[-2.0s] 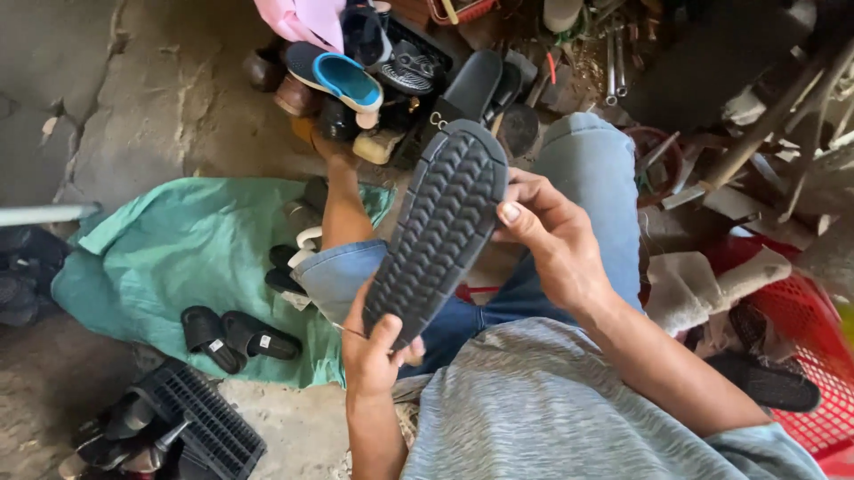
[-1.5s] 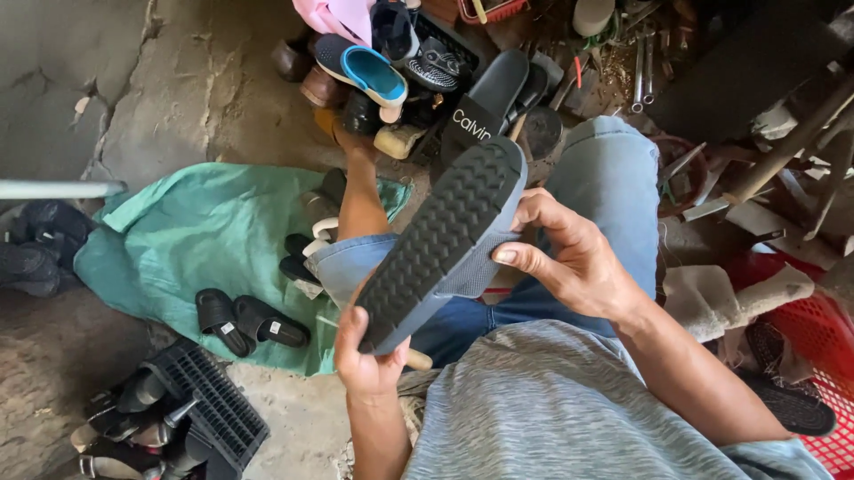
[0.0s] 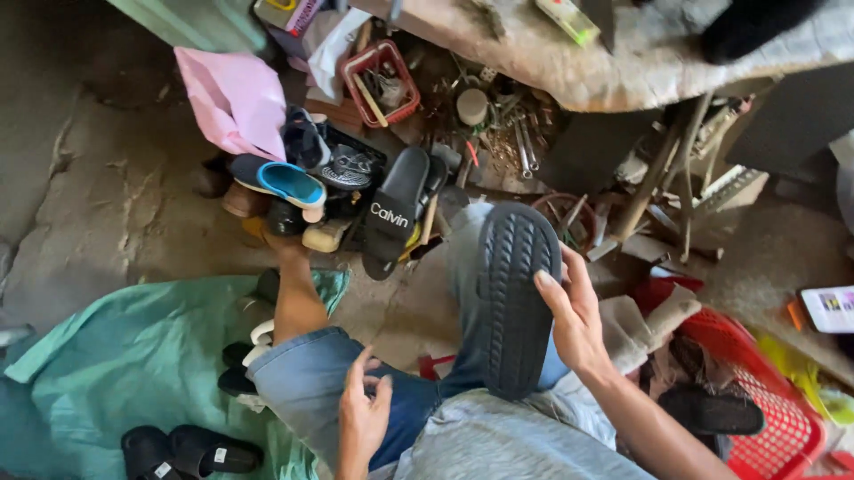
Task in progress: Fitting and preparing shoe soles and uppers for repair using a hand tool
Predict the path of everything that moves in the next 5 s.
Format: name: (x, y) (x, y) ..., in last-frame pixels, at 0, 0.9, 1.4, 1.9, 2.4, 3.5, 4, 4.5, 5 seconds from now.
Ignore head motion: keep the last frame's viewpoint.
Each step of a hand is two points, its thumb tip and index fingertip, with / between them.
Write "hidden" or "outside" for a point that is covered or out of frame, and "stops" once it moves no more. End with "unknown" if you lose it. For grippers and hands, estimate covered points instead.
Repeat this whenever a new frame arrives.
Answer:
black Klein slide sandal: (516, 300) (512, 293) (539, 290) (532, 280) (537, 274) (543, 275) (535, 278) (540, 280) (542, 290)
black Calvin slide sandal: (395, 211) (395, 211) (399, 207) (403, 204) (428, 292) (425, 264) hidden hidden hidden
black strapped sandal: (432, 179) (432, 179) (432, 179) (432, 179) (432, 179) (407, 236) (420, 278) (413, 278) (413, 278)
left hand: (381, 381)/(374, 352) outside (401, 90)/(384, 67) (381, 246)/(373, 242) (383, 302)/(389, 294) (375, 268)/(376, 260) (388, 306)/(396, 301) (391, 242)/(397, 245) (404, 213)/(400, 214)
right hand: (543, 278)/(543, 244) (541, 273)/(534, 239) (566, 281)/(567, 251) (556, 271)/(559, 244) (560, 263)/(561, 241) (569, 265)/(573, 235) (559, 267)/(561, 240) (562, 268)/(566, 247) (562, 271)/(573, 248)

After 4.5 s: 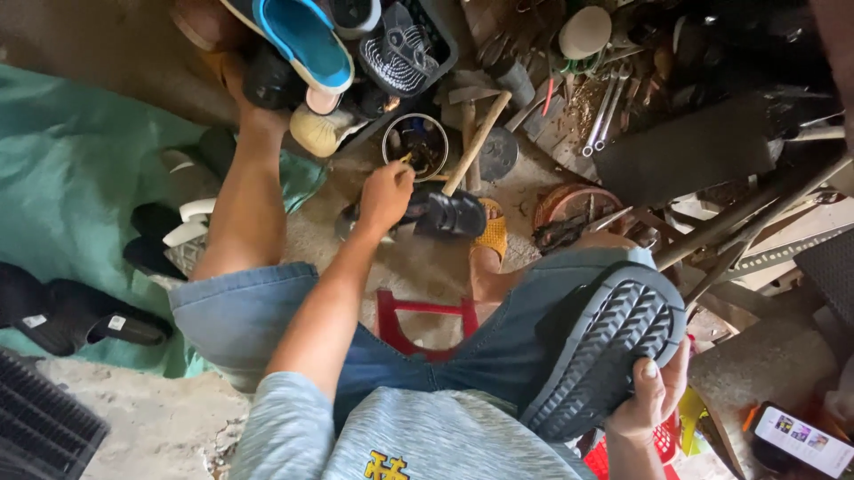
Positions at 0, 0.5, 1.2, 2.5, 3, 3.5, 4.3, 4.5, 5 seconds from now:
black Klein slide sandal: (604, 352) (594, 353) (581, 372) (576, 407) (442, 365) (468, 365) (385, 458) (454, 343) (467, 342)
wooden-handled grooving tool: hidden (421, 141) (348, 328) (263, 460) (335, 441) outside (323, 478) (305, 450) outside
left hand: (409, 172)/(413, 175) (435, 137)/(427, 132) (248, 376)/(259, 330) outside (365, 450)/(356, 409) outside/(421, 462) outside/(349, 448) outside/(313, 446) outside/(361, 468)
right hand: (647, 366)/(650, 329) (637, 359)/(645, 320) (631, 369)/(633, 324) (647, 403)/(624, 360) (497, 356)/(480, 312) (495, 351)/(451, 333) (400, 458)/(391, 394) (451, 401)/(436, 347) (464, 373)/(456, 343)

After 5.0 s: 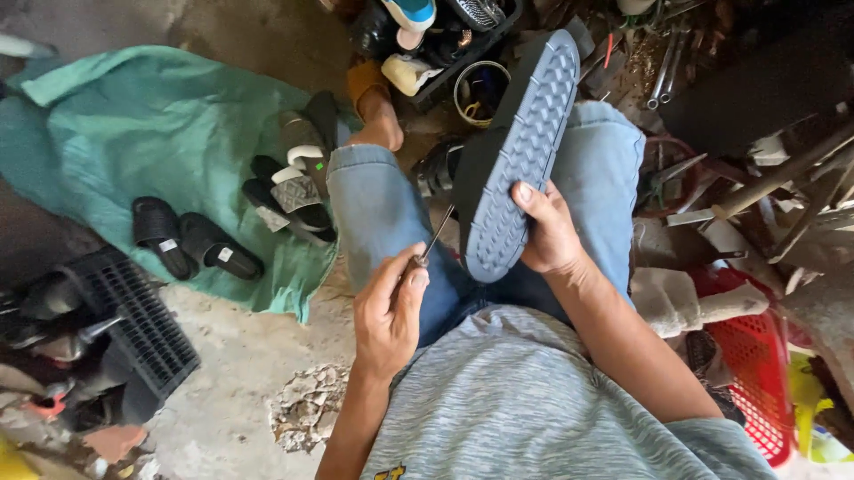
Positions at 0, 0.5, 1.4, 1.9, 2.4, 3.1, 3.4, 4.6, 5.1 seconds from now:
black Klein slide sandal: (518, 157) (499, 168) (491, 167) (513, 161) (515, 162) (511, 155) (510, 152) (513, 147) (515, 145)
wooden-handled grooving tool: (420, 259) (413, 250) (421, 249) (442, 247) (444, 248) (439, 228) (437, 222) (447, 201) (456, 164)
left hand: (414, 273)/(419, 247) (409, 274)/(414, 245) (415, 275)/(418, 246) (441, 273)/(445, 243) (443, 278)/(449, 249) (434, 256)/(442, 227) (433, 251)/(440, 221) (453, 227)/(445, 201) (458, 190)/(459, 164)
right hand: (514, 181)/(508, 170) (490, 190)/(496, 175) (484, 182)/(491, 171) (500, 184)/(515, 169) (504, 184)/(519, 164) (493, 178)/(512, 159) (492, 174)/(509, 157) (495, 183)/(512, 164) (490, 191)/(508, 164)

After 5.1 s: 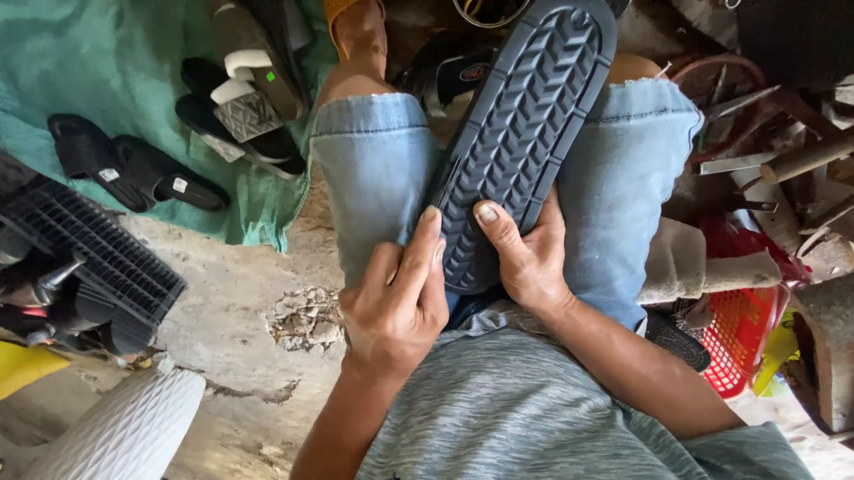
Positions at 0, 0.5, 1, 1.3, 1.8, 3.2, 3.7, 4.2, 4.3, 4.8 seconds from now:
black Klein slide sandal: (523, 140) (525, 135) (520, 177) (509, 224) (492, 228) (559, 225) (617, 169) (620, 177) (624, 176) (631, 176)
wooden-handled grooving tool: (435, 211) (452, 170) (339, 296) (379, 346) (409, 305) (485, 183) (551, 339) (543, 328) (547, 329) (553, 331)
left hand: (436, 246)/(439, 216) (453, 209)/(453, 178) (340, 323)/(337, 284) (446, 345)/(399, 307) (428, 290)/(420, 286) (521, 213)/(508, 134) (522, 386)/(543, 339) (520, 368)/(539, 336) (523, 368)/(543, 339) (528, 365)/(552, 338)
right hand: (483, 209)/(510, 162) (480, 207)/(503, 168) (511, 248)/(504, 191) (490, 293)/(498, 234) (471, 293)/(498, 237) (502, 343)/(501, 347) (520, 284)/(489, 304) (519, 277)/(484, 303) (520, 278)/(485, 300) (530, 278)/(487, 292)

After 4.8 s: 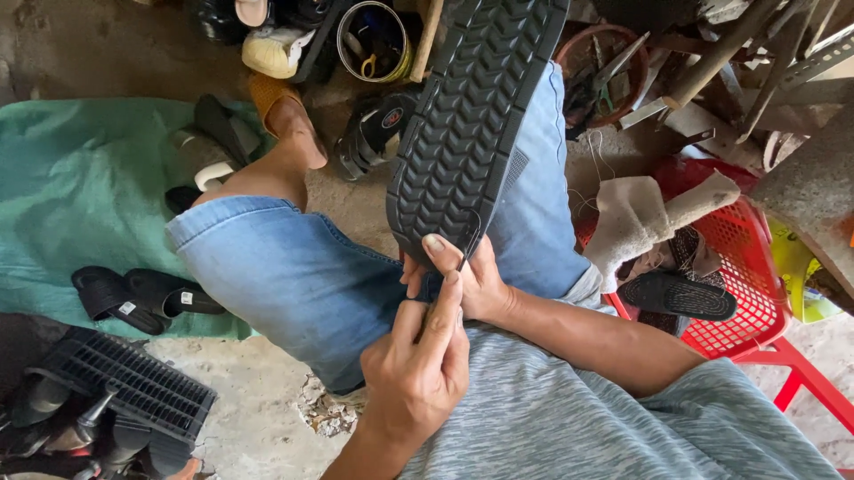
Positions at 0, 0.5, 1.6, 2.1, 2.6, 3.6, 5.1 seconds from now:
black Klein slide sandal: (475, 123) (482, 109) (475, 108) (466, 102) (457, 86) (264, 246) (269, 257)
wooden-handled grooving tool: (458, 272) (463, 246) (478, 180) (481, 157) (474, 146) (221, 312) (224, 319)
left hand: (452, 313)/(454, 276) (452, 283)/(458, 248) (473, 222)/(476, 186) (476, 202)/(479, 161) (464, 193)/(474, 153) (258, 310)/(245, 302) (273, 301)/(247, 291)
right hand: (428, 235)/(409, 266) (428, 219)/(410, 251) (446, 235)/(410, 238) (435, 247)/(416, 227) (453, 251)/(439, 248) (371, 320)/(342, 224) (356, 266)/(358, 258)

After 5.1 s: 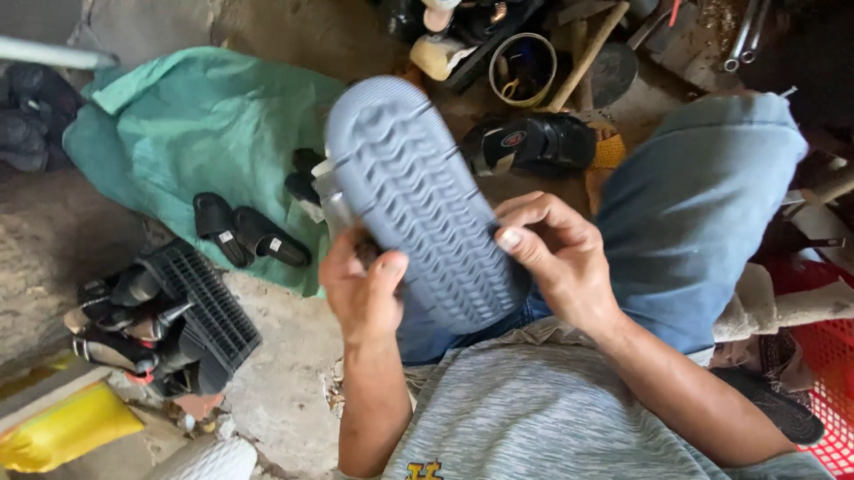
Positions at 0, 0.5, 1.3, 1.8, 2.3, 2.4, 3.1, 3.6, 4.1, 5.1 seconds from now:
black Klein slide sandal: (424, 207) (438, 171) (352, 78) (313, 44) (325, 34) (328, 32) (331, 29) (356, 47) (455, 103) (565, 19)
black Calvin slide sandal: hidden hidden hidden hidden (487, 130) (487, 130) (498, 137) (498, 167) (706, 136) (751, 164)
black strapped sandal: (528, 144) (528, 144) (528, 144) (493, 129) (509, 152) (509, 157) (502, 196) stops
wooden-handled grooving tool: (366, 248) (380, 231) (319, 106) (291, 99) (304, 92) (308, 88) (313, 86) (335, 84) (435, 126) (540, 62)
left hand: (410, 247)/(387, 233) (414, 232)/(407, 223) (344, 97)/(340, 91) (314, 89)/(311, 85) (325, 81)/(323, 78) (328, 78)/(327, 77) (333, 76)/(331, 75) (357, 77)/(350, 69) (453, 130)/(446, 115) (564, 72)/(561, 90)
right hand: (501, 234)/(500, 231) (457, 294)/(499, 178) (485, 201)/(491, 185) (498, 155)/(502, 134) (515, 158)/(529, 125) (515, 165)/(525, 131) (498, 145)/(520, 146) (489, 140)/(511, 165) (795, 160)/(745, 129) (809, 210)/(748, 168)

